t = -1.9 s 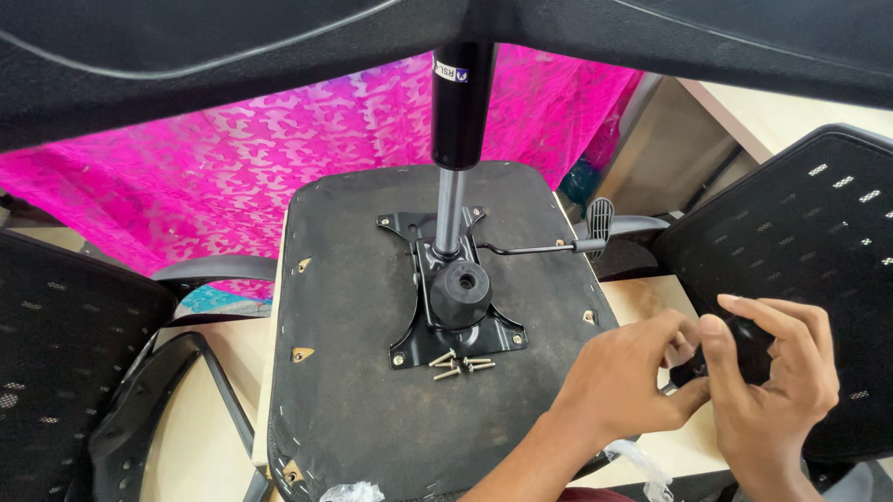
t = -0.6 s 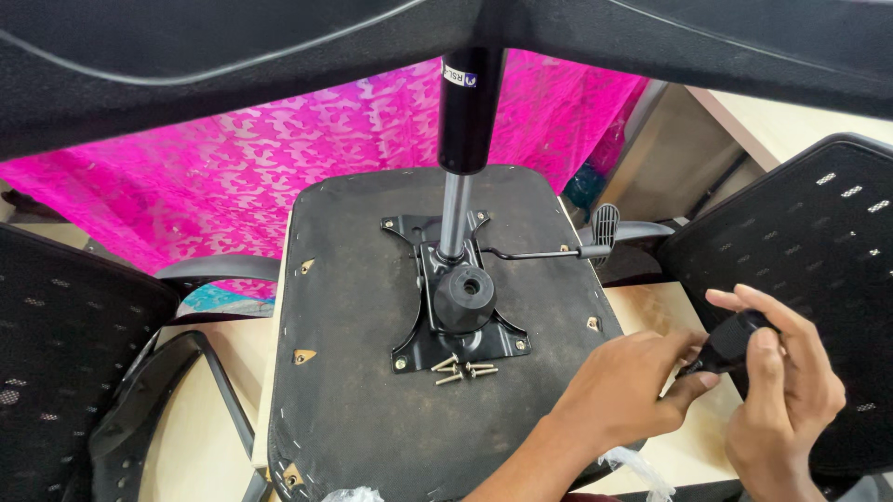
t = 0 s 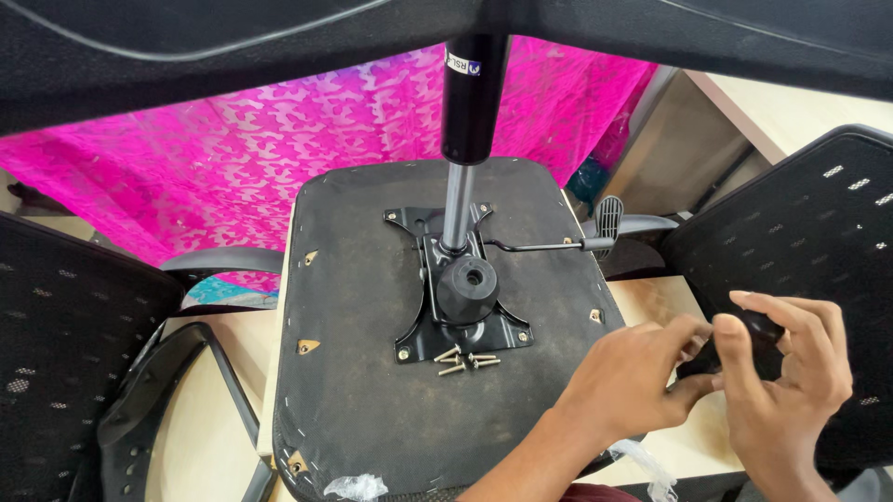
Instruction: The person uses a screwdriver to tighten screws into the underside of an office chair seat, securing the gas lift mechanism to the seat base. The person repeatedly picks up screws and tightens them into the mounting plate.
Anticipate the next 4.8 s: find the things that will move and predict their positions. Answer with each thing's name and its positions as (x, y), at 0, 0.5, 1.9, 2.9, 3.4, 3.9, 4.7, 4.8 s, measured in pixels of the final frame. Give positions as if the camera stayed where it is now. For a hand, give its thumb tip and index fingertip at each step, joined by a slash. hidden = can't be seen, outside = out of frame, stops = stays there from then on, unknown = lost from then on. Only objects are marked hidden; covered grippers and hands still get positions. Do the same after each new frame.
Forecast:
black-handled screwdriver: (714, 354) (715, 345) (703, 359) (697, 329) (680, 297) (677, 295) (686, 271) (686, 269)
silver screw: (483, 356) (483, 356) (483, 356) (487, 356) (514, 366) (589, 308) (602, 309) (599, 309)
left hand: (726, 383)/(705, 338) (724, 387)/(717, 319) (707, 391)/(685, 364) (488, 373)/(476, 360) (516, 370)/(497, 360) (595, 312)/(598, 308) (582, 313)/(606, 304) (581, 312)/(604, 302)
right hand: (731, 320)/(748, 303) (766, 326)/(750, 297) (717, 325)/(732, 314) (715, 298)/(744, 281) (699, 277)/(731, 250) (694, 277)/(719, 249) (713, 243)/(736, 227) (714, 242)/(737, 226)

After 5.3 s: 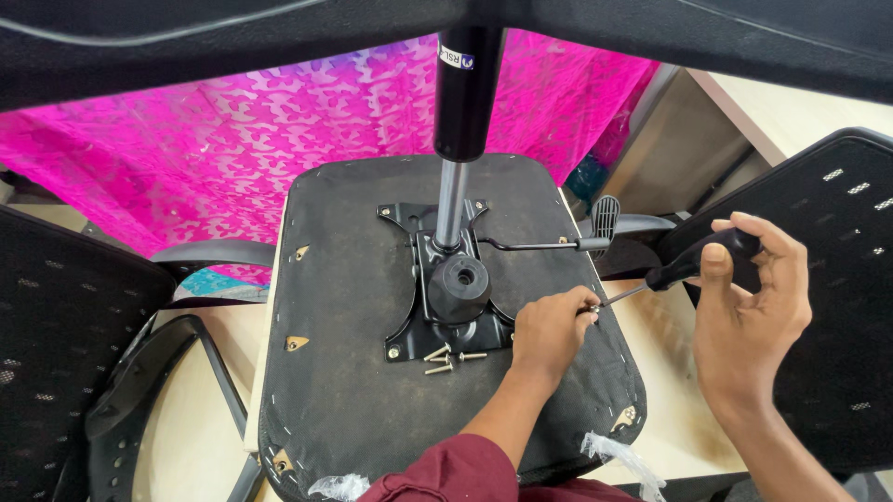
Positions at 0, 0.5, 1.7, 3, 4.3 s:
black-handled screwdriver: (679, 269) (674, 267) (667, 259) (656, 254) (659, 250)
right hand: (707, 241)/(735, 224) (697, 241)/(718, 222) (708, 236)/(710, 211) (688, 228)/(687, 193) (684, 214)/(697, 180)

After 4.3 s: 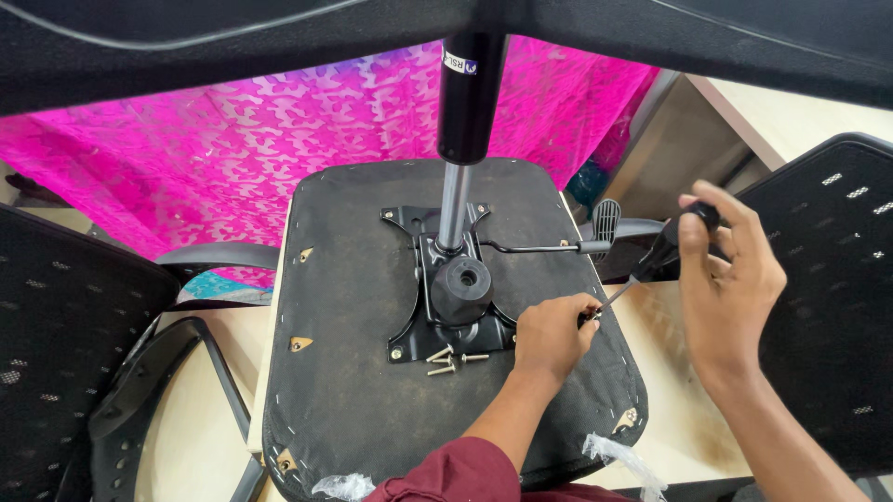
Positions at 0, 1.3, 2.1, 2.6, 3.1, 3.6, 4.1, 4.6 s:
black-handled screwdriver: (660, 251) (632, 254) (549, 294) (632, 256) (701, 248) (682, 252) (672, 258) (667, 255)
left hand: (598, 322)/(598, 306) (602, 322)/(598, 306) (587, 300)/(573, 247) (587, 303)/(601, 259) (609, 319)/(602, 301) stops
right hand: (685, 216)/(698, 183) (690, 233)/(678, 214) (580, 292)/(572, 255) (617, 261)/(616, 234) (682, 242)/(785, 204) (655, 248)/(732, 215) (675, 229)/(703, 206) (704, 223)/(708, 190)

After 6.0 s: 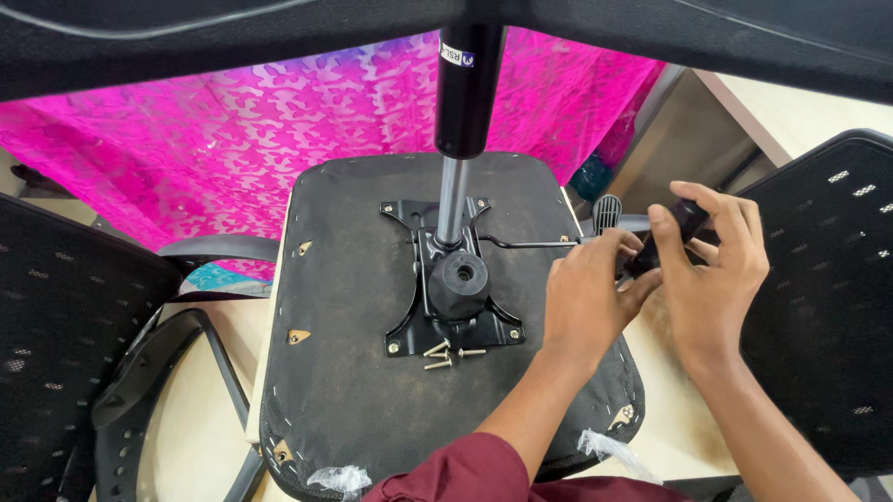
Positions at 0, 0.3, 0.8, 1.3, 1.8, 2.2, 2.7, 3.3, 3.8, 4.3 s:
left hand: (662, 274)/(633, 248) (662, 266)/(639, 227) (664, 262)/(654, 233) (668, 265)/(640, 230) (664, 263)/(653, 234) (669, 264)/(646, 221) (666, 268)/(650, 229) (660, 269)/(634, 227) (655, 262)/(640, 209) (655, 265)/(633, 220)
right hand: (661, 212)/(674, 188) (672, 209)/(683, 180) (687, 206)/(691, 174) (674, 211)/(689, 175) (679, 211)/(681, 184) (686, 209)/(689, 177) (668, 208)/(682, 180) (667, 211)/(671, 186) (666, 215)/(669, 185) (658, 210)/(664, 186)

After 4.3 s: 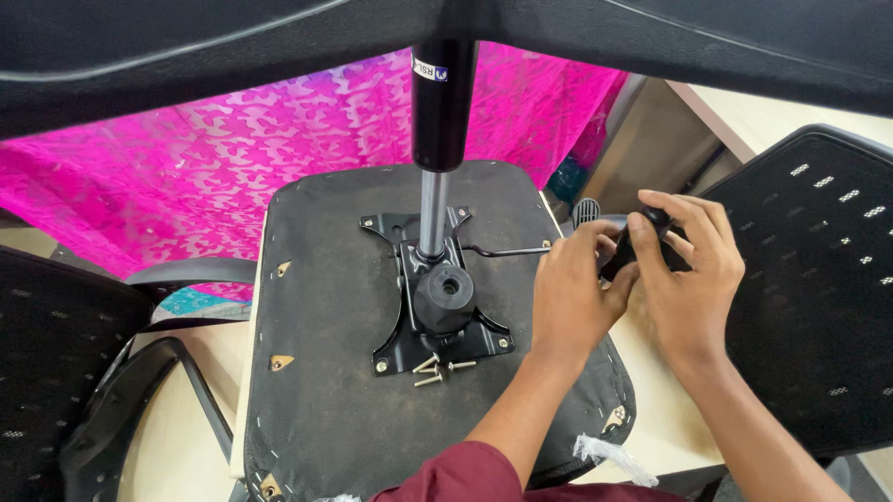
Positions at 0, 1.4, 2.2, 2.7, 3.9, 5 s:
left hand: (640, 270)/(616, 226) (634, 265)/(616, 236) (641, 275)/(616, 215) (641, 272)/(623, 242) (639, 274)/(627, 244) (647, 276)/(626, 214)
right hand: (640, 217)/(645, 192) (639, 218)/(641, 193) (655, 220)/(651, 187) (645, 221)/(646, 195) (647, 228)/(643, 196) (658, 225)/(654, 193)

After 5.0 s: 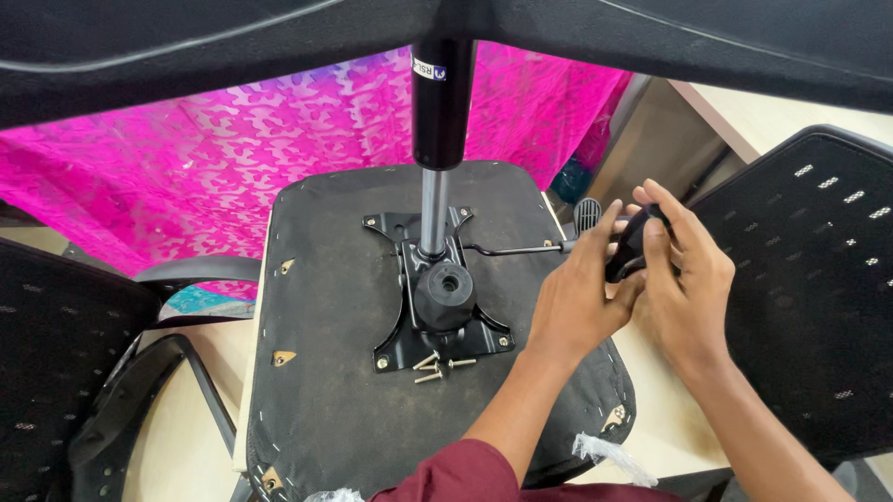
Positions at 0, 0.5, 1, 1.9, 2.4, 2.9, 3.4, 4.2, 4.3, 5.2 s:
black-handled screwdriver: (627, 251) (623, 258) (624, 251) (620, 263) (618, 258) (614, 264) stops
left hand: (638, 273)/(617, 212) (639, 276)/(619, 237) (634, 275)/(619, 227) (629, 282)/(607, 248) (629, 278)/(615, 243) (625, 288)/(599, 250) (624, 294)/(604, 262) (617, 298)/(600, 267) (613, 288)/(601, 261) (618, 289)/(604, 252)
right hand: (646, 222)/(643, 190) (633, 226)/(641, 203) (649, 229)/(641, 198) (630, 230)/(632, 204) (640, 235)/(634, 203) (626, 235)/(625, 209) (623, 240)/(629, 217) (620, 242)/(627, 218) (634, 249)/(631, 217) (634, 248)/(632, 213)

